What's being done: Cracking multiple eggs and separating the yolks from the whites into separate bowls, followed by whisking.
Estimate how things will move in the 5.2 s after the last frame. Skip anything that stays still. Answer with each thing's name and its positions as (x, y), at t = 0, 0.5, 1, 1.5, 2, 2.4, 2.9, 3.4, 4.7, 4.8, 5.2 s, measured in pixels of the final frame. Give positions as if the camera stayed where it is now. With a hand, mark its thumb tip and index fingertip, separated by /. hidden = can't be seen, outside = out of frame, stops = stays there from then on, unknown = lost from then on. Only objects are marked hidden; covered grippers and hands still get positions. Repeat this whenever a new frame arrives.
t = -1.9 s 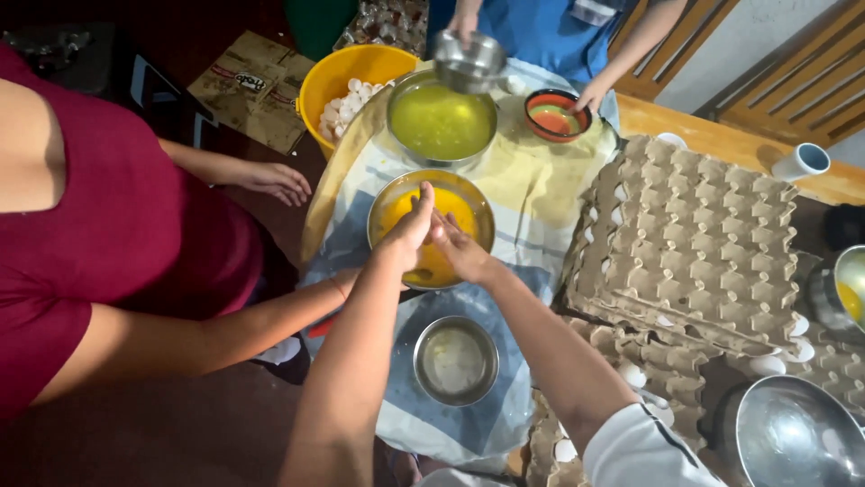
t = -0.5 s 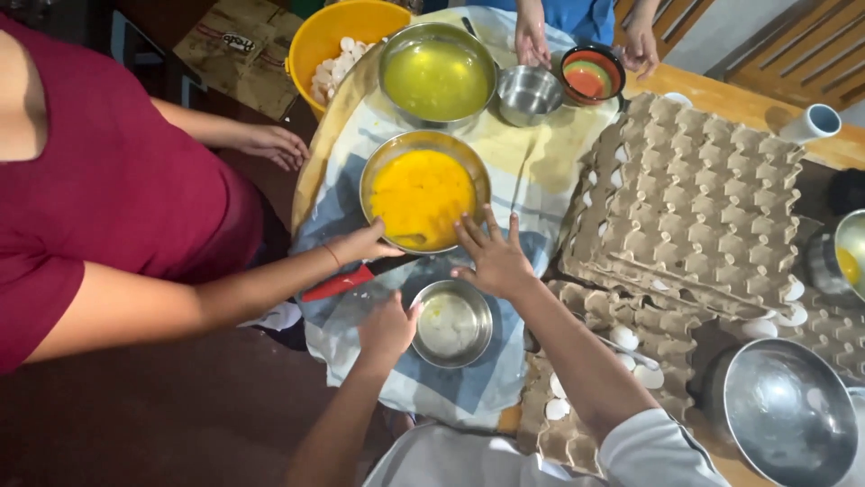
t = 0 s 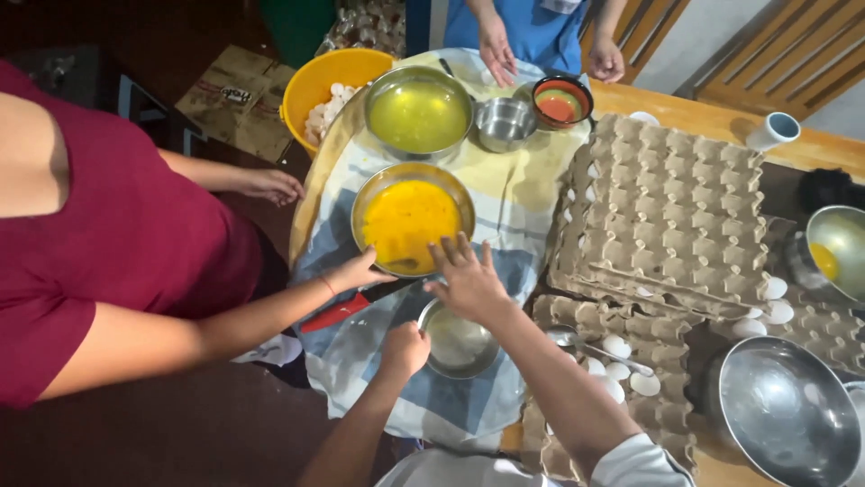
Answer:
small steel bowl: (458, 337) (477, 301) (514, 231) (531, 172) (527, 178) (536, 163) (546, 67) stops
left hand: (421, 333)/(418, 336) (437, 301)/(430, 304) (464, 241)/(464, 260) (489, 198)/(491, 207) (486, 205)/(493, 212) (491, 199)/(503, 213) (472, 286)/(466, 272) (464, 336)/(460, 314) (515, 357)/(511, 329) (515, 358)/(510, 330) (532, 364)/(527, 331)
right hand: (423, 289)/(431, 245) (492, 260)/(502, 220) (577, 371)/(574, 339) (599, 388)/(601, 358) (590, 389)/(593, 360) (584, 391)/(588, 362) (559, 399)/(557, 365) (524, 447)/(523, 410) (596, 452)/(593, 413) (597, 451)/(593, 413) (589, 450)/(583, 409)

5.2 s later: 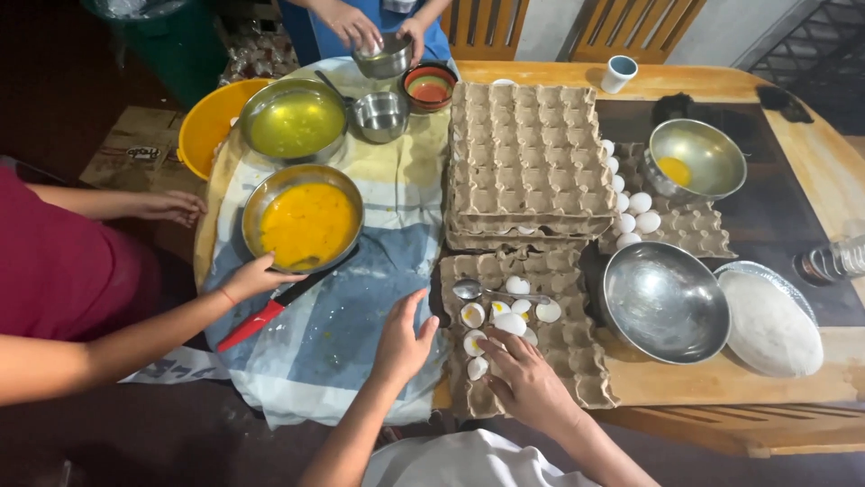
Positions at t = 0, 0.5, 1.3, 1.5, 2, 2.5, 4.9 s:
left hand: (432, 317)/(425, 290) (409, 309)/(416, 297) (249, 372)/(296, 344) (186, 414)/(231, 384) (315, 340)/(332, 320) (472, 286)/(471, 266) (663, 226)/(672, 208)
right hand: (493, 378)/(478, 342) (490, 381)/(476, 341) (356, 328)/(336, 346) (296, 356)/(272, 384) (392, 330)/(382, 331) (521, 339)/(515, 321) (579, 409)/(570, 390)

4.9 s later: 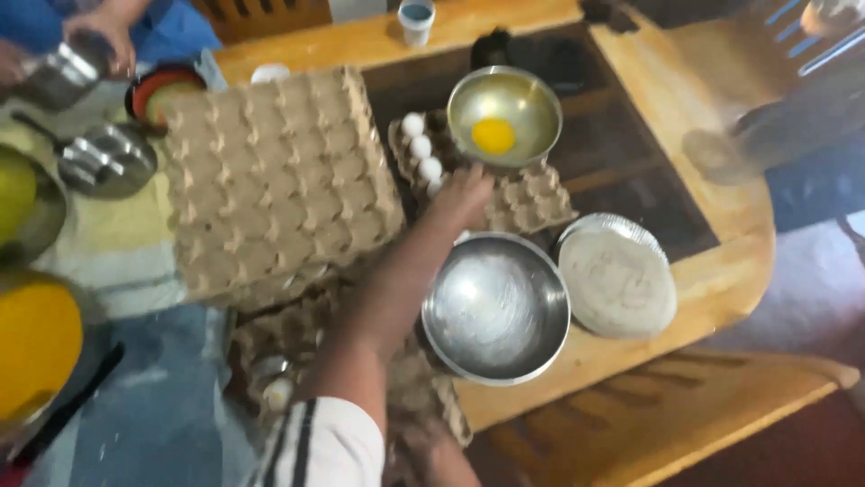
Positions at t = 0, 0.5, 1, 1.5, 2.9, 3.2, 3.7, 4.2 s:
white egg: hidden (249, 319) (143, 466) (174, 448) (173, 442) (182, 439) (191, 435) (174, 427)
metal spoon: (277, 367) (277, 367) (277, 367) (305, 351) (287, 349) (290, 353) (299, 356) (274, 356)
left hand: (480, 214)/(486, 188) (242, 326)/(243, 300) (136, 463)/(141, 455) (167, 445)/(174, 427) (170, 438)/(177, 423) (176, 435)/(183, 421) (187, 429)/(193, 417) (170, 422)/(179, 412)
right hand: outside/(385, 472) (360, 412)/(364, 391) (347, 351)/(349, 332) (363, 337)/(367, 328) (365, 355)/(366, 350) (366, 362)/(367, 357) (372, 363)/(372, 357) (349, 370)/(349, 361)

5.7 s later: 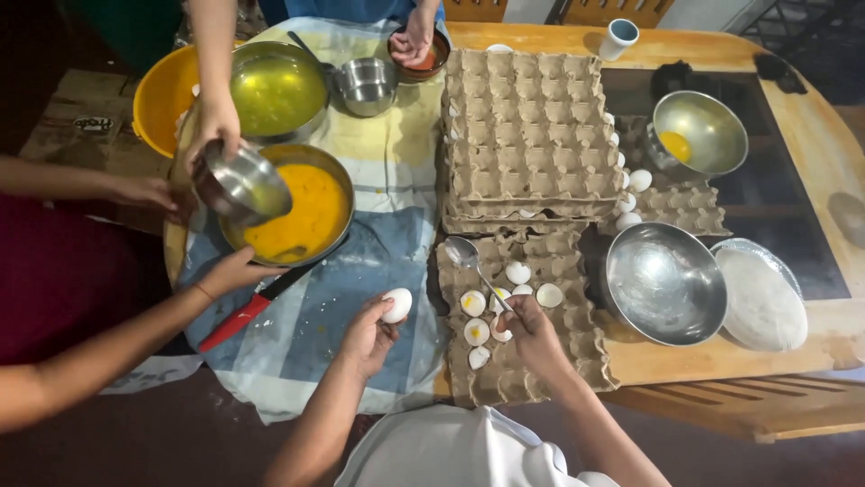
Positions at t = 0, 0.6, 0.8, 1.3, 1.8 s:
white egg: (395, 304) (395, 306) (404, 294) (578, 176) hidden
left hand: (394, 299)/(391, 296) (392, 302)/(389, 298) (403, 288)/(398, 283) (584, 181)/(580, 164) (649, 195)/(659, 189)
right hand: (509, 315)/(502, 309) (516, 316)/(509, 305) (539, 301)/(539, 288) (545, 342)/(549, 305) (550, 325)/(558, 307)

